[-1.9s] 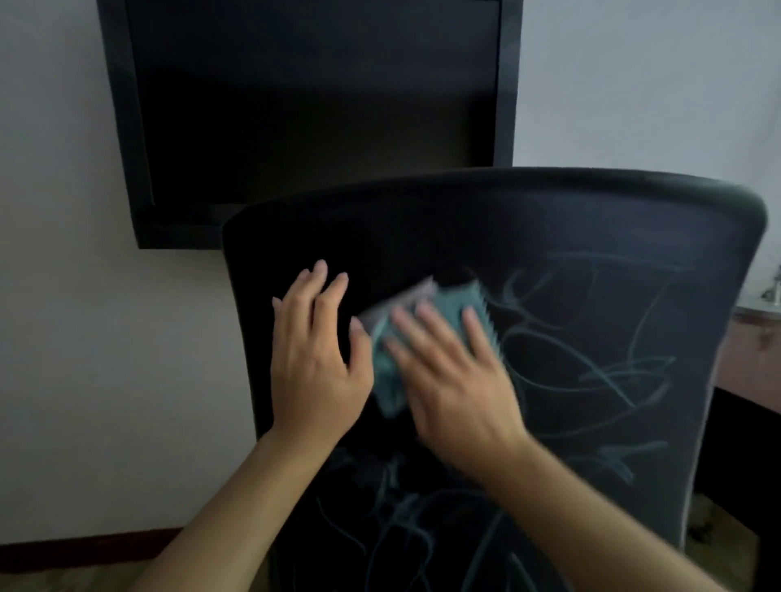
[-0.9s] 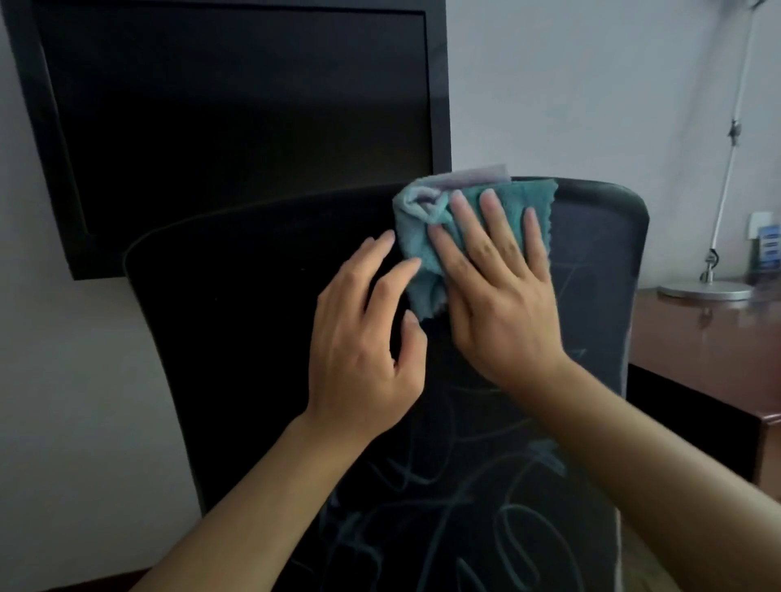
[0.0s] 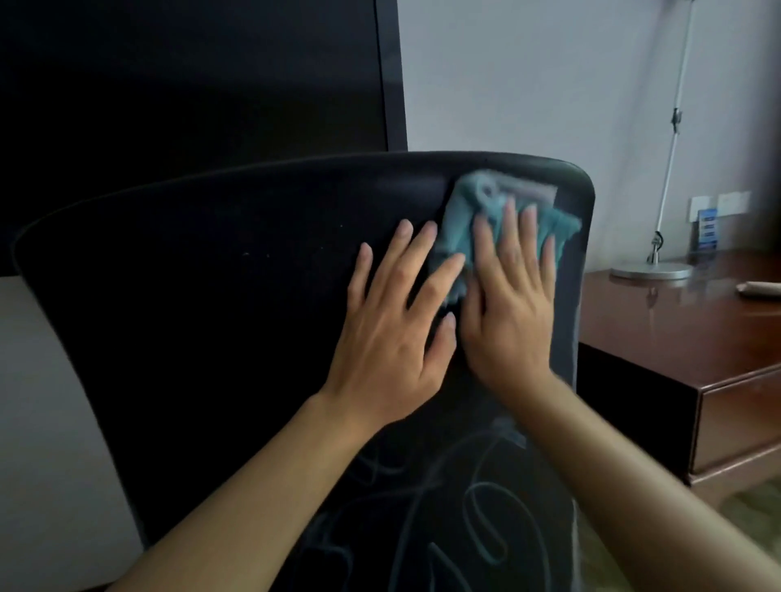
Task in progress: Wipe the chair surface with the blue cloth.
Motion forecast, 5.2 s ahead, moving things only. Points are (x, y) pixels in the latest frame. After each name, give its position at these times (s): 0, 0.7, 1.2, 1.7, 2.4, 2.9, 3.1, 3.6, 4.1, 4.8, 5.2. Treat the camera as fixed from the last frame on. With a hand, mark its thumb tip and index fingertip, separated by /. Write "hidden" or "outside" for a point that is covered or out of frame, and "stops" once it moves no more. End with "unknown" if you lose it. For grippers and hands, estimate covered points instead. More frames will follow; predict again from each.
blue cloth: (503, 234) (565, 350) (566, 328) (286, 193) (167, 391) (206, 514) (184, 476) (185, 534) (185, 568) outside outside
left hand: (444, 309)/(447, 249) (437, 320)/(456, 274) (436, 322)/(452, 282) (170, 283)/(165, 242) (114, 401)/(132, 387) (130, 504)/(151, 491) (123, 546)/(161, 539) (132, 584)/(167, 578) outside outside outside
right hand: (472, 263)/(482, 212) (544, 362)/(575, 336) (543, 357)/(569, 325) (261, 231)/(242, 169) (151, 435)/(125, 388) (203, 564)/(173, 528) (185, 511)/(145, 480) (177, 574)/(149, 531) outside/(145, 579) outside outside

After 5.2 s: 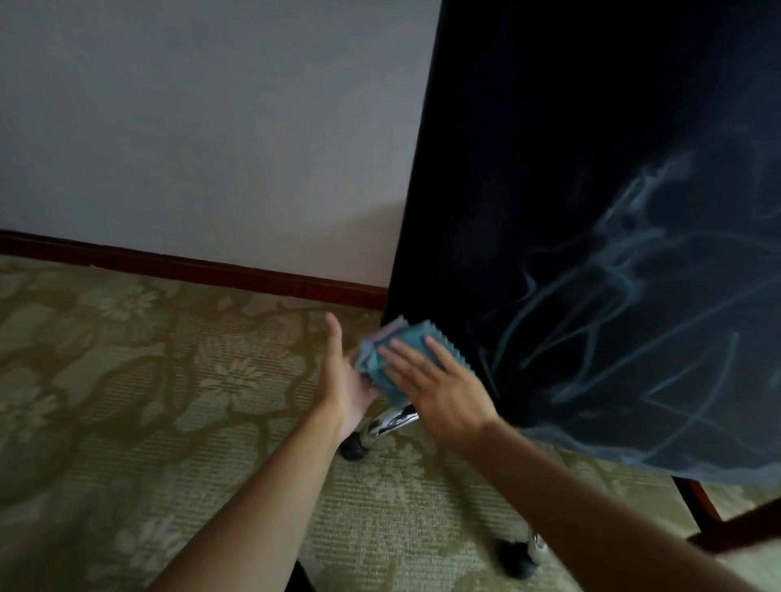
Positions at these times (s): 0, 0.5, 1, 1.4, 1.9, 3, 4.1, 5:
blue cloth: (409, 358) (442, 330) (494, 333) (476, 383) (492, 340) outside (734, 116) (665, 279)
left hand: (330, 316)/(393, 331) (380, 319)/(391, 315) (424, 284)/(383, 293) (431, 292)/(383, 296) (431, 289)/(392, 297) (637, 179)/(658, 67) (670, 132)/(705, 47) (638, 199)/(679, 162)
right hand: (412, 391)/(383, 347) (449, 359)/(420, 318) (500, 365)/(474, 324) (471, 420)/(445, 389) (492, 367)/(471, 330) outside/(766, 16) (702, 183)/(690, 108) (656, 312)/(630, 266)

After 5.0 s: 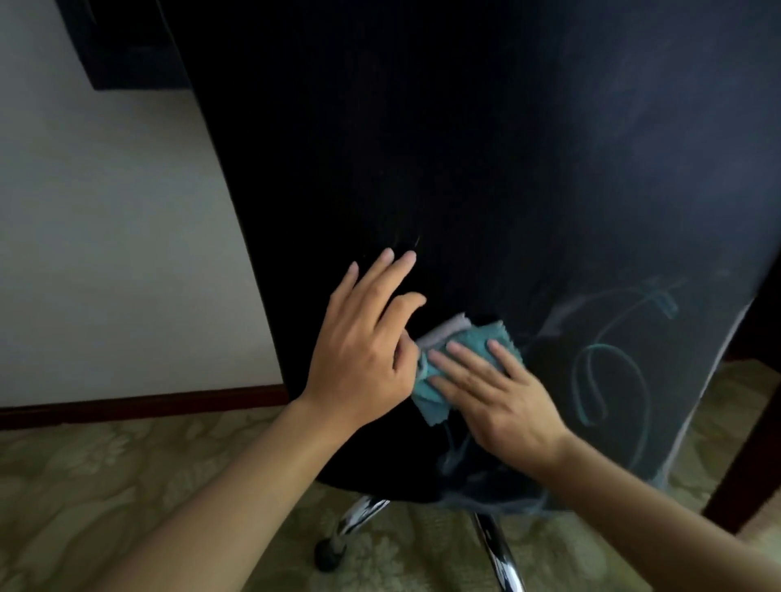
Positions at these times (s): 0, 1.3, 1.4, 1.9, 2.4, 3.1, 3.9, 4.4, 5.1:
blue cloth: (461, 364) (446, 479) (444, 454) (461, 429) (478, 440) (485, 476) (436, 293) (376, 325) (705, 236)
left hand: (396, 326)/(414, 297) (385, 413)/(399, 366) (388, 414)/(400, 365) (400, 442)/(427, 406) (394, 444)/(422, 403) (414, 422)/(436, 394) (359, 336)/(353, 291) (312, 341)/(311, 301) (510, 380)/(534, 356)
right hand: (465, 389)/(432, 360) (459, 504)/(430, 483) (448, 471)/(422, 449) (460, 454)/(434, 431) (472, 470)/(449, 447) (490, 505)/(467, 479) (430, 333)/(403, 302) (376, 366)/(346, 339) (652, 284)/(687, 234)

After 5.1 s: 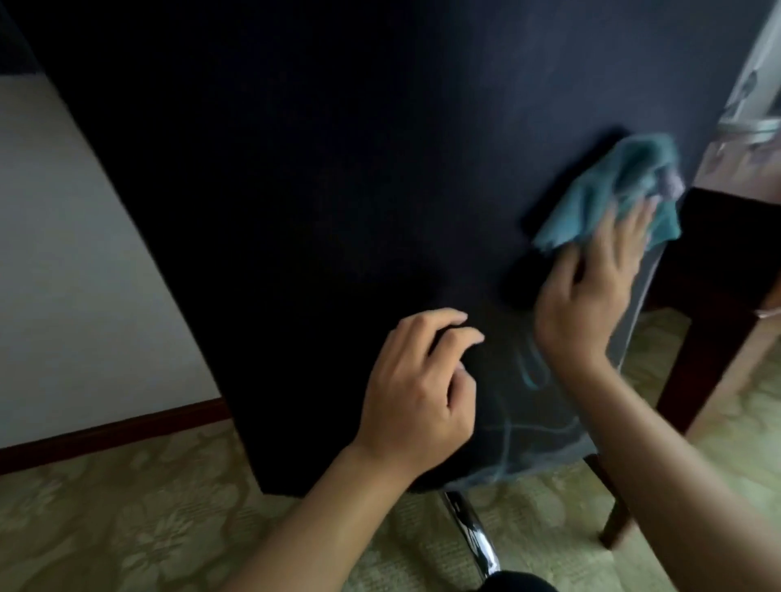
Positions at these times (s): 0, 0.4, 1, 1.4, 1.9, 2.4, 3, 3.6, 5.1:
blue cloth: (613, 198) (612, 155) (651, 210) (669, 176) (646, 256) (627, 330) (596, 415) (574, 335) (583, 389)
left hand: (449, 359)/(470, 332) (506, 290)/(532, 266) (574, 271)/(603, 250) (606, 291)/(635, 278) (624, 311)/(647, 305) (597, 360)/(617, 354) (554, 353)/(572, 343) (575, 351)/(578, 323) (576, 325)/(588, 313)
right hand: (572, 248)/(598, 197) (579, 203)/(593, 144) (614, 235)/(653, 199) (648, 199)/(677, 158) (627, 280)/(635, 260) (620, 344)/(617, 333) (583, 419)/(591, 416) (511, 354)/(523, 323) (570, 391)/(581, 380)

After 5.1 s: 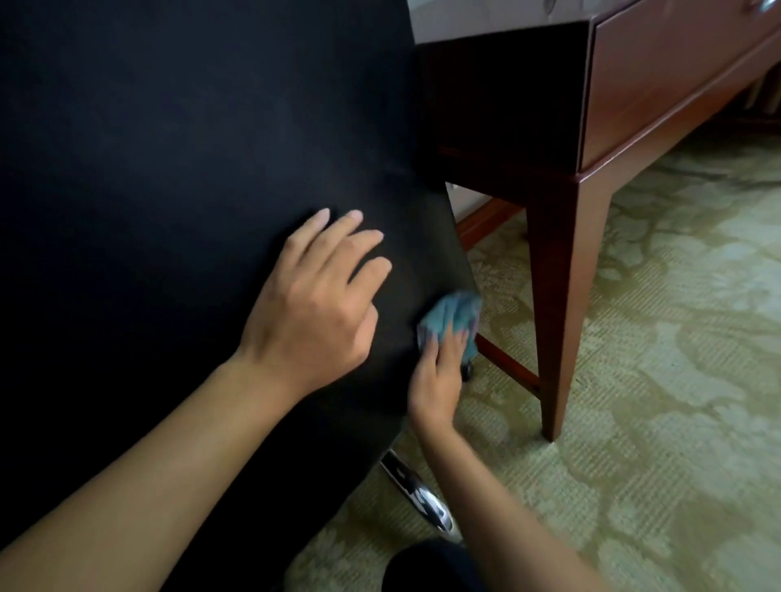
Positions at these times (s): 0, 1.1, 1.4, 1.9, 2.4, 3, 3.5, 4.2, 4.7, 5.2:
blue cloth: (449, 325) (378, 346) (284, 447) (208, 372) outside hidden outside (105, 488) (153, 541) hidden
left hand: (361, 280)/(378, 257) (320, 303)/(334, 288) (289, 336)/(311, 299) outside outside unknown
right hand: (433, 334)/(448, 314) (347, 382)/(358, 336) (291, 467)/(250, 453) (228, 391)/(204, 384) (53, 82)/(1, 7) unknown

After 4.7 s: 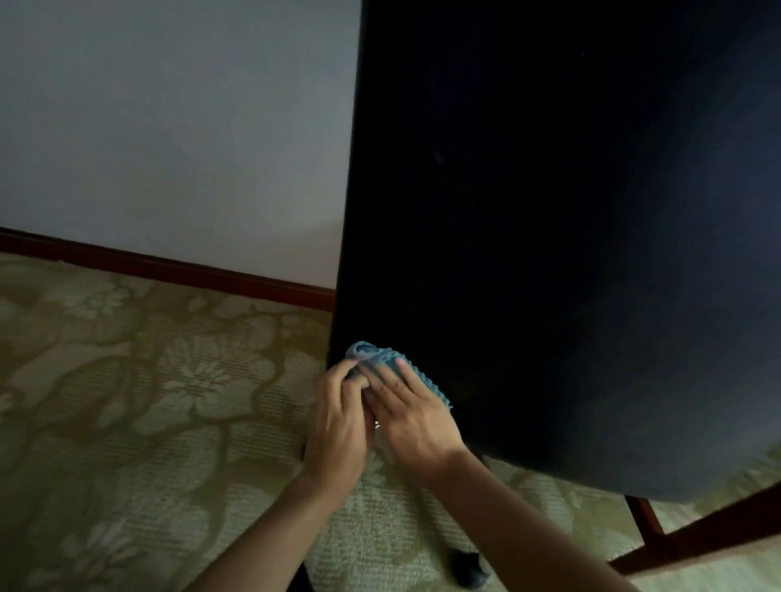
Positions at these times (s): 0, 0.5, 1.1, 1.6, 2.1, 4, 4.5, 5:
blue cloth: (390, 371) outside (511, 341) outside (751, 441) (646, 386) hidden hidden
left hand: (367, 400)/(362, 378) outside (479, 360)/(487, 348) outside (761, 456)/(761, 446) (606, 393)/(640, 348) unknown
right hand: (380, 412)/(368, 372) outside (504, 383)/(481, 340) outside (663, 419)/(679, 413) unknown

